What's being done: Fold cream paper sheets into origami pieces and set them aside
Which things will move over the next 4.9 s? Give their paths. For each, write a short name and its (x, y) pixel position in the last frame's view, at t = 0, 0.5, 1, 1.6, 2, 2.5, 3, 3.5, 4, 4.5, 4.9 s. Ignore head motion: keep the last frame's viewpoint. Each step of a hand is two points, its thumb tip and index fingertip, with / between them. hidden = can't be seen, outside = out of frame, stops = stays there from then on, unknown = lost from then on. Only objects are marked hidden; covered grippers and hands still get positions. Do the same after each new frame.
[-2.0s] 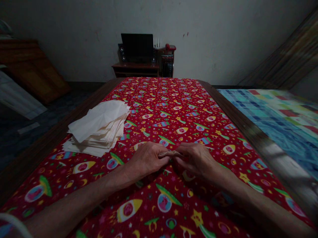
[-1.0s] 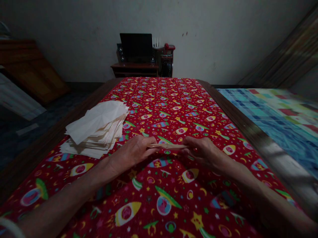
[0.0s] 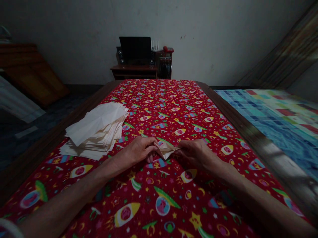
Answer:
cream folded paper piece: (167, 153) (165, 153) (165, 150) (163, 147) stops
left hand: (157, 147)/(159, 152) (155, 147)/(156, 151) (154, 145)/(156, 146) (153, 144)/(154, 137) (152, 139)/(152, 141) (154, 140)/(154, 141) (155, 139)/(156, 140) (155, 139)/(156, 139) (156, 139)/(156, 140) stops
right hand: (176, 152)/(182, 156) (176, 151)/(180, 157) (176, 152)/(180, 158) (175, 153)/(178, 158) (176, 154)/(176, 152) (167, 145)/(167, 144) (166, 150)/(170, 155) (168, 151)/(171, 156) (167, 150)/(171, 154) (167, 146)/(169, 152) (170, 149)/(171, 152)

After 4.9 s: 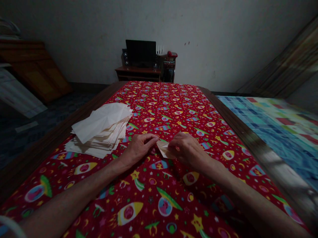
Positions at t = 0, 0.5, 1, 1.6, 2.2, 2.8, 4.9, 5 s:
cream folded paper piece: (165, 150) (212, 126) (221, 117) (218, 116) (216, 117) (216, 117) hidden hidden
right hand: (174, 151)/(174, 154) (216, 124)/(216, 127) (224, 116)/(224, 118) (222, 115)/(221, 116) (220, 115)/(219, 116) (225, 111)/(226, 114) unknown

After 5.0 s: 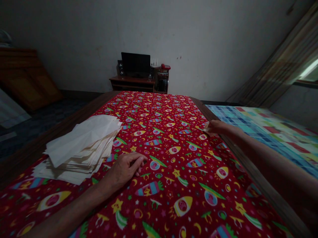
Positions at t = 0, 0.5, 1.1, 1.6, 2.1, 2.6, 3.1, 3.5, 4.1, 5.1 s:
creased cream paper sheet: (76, 140) (76, 140) (76, 140) (76, 140) (76, 140) (76, 140) (76, 140) (76, 140) (76, 140) (83, 136)
left hand: (144, 158)/(147, 163) (144, 158)/(146, 164) (144, 157)/(146, 163) (144, 158)/(147, 163) (144, 158)/(147, 163) (144, 159)/(147, 164) (144, 159)/(147, 164) (144, 159)/(147, 164) (145, 159)/(147, 163) (101, 134)/(104, 134)

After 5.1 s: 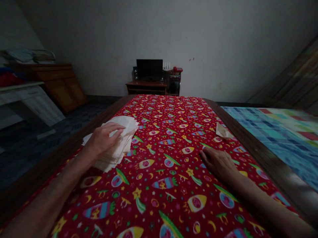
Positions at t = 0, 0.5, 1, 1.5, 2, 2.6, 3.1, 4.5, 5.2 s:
creased cream paper sheet: (110, 132) (112, 133) (113, 134) (180, 160) (180, 158) (177, 168) (174, 172) (174, 160) (176, 159)
right hand: (201, 152)/(207, 159) (201, 153)/(207, 159) (201, 152)/(206, 158) (199, 158)/(199, 139) (195, 165)/(190, 165) (203, 176)/(198, 174) (198, 184)/(195, 180) (188, 165)/(195, 176) (188, 163)/(194, 173)

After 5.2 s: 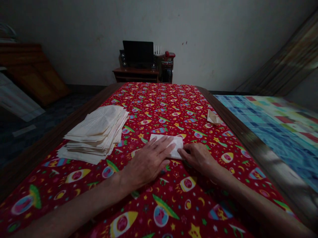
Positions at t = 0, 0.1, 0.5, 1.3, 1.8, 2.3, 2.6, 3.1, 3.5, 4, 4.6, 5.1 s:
creased cream paper sheet: (168, 146) (167, 145) (166, 145) (166, 145) (166, 145) (165, 147) (166, 144) (167, 147) (166, 144) (165, 144) (164, 147) (169, 152)
left hand: (166, 159)/(174, 146) (168, 166)/(177, 152) (166, 167)/(176, 155) (166, 168)/(175, 158) (164, 172)/(171, 158) (144, 169)/(152, 158) (162, 162)/(166, 155) (161, 150)/(162, 138) (156, 160)/(156, 141) (155, 160)/(157, 142) (152, 151)/(158, 150) (159, 165)/(163, 159)
right hand: (180, 149)/(185, 158) (180, 149)/(185, 158) (180, 150)/(185, 158) (181, 149)/(182, 143) (172, 187)/(169, 159) (178, 178)/(174, 160) (171, 173)/(167, 155) (176, 159)/(173, 144) (168, 164)/(163, 160) (165, 159)/(162, 158) (178, 151)/(170, 149) (184, 162)/(176, 161)

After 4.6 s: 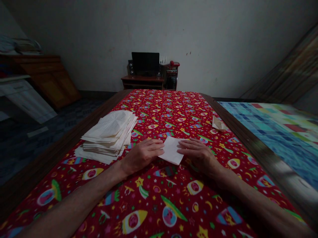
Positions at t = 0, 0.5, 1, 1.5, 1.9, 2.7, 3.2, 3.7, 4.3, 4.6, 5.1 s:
creased cream paper sheet: (172, 150) (176, 156) (177, 152) stops
left hand: (160, 154)/(165, 153) (167, 167)/(170, 162) (168, 155)/(167, 159) (168, 152)/(164, 158) (169, 150)/(163, 156) (169, 150)/(175, 140) (178, 168)/(185, 158) (177, 168)/(185, 159) (172, 170)/(180, 159) (163, 168)/(171, 157) (167, 169)/(176, 159)
right hand: (185, 155)/(177, 153) (191, 166)/(183, 165) (189, 159)/(189, 166) (187, 156)/(192, 163) (188, 154)/(191, 161) (188, 153)/(191, 160) (188, 154)/(192, 160) (190, 153)/(193, 162) (187, 186)/(181, 161) (191, 181)/(184, 162) (187, 176)/(180, 160)

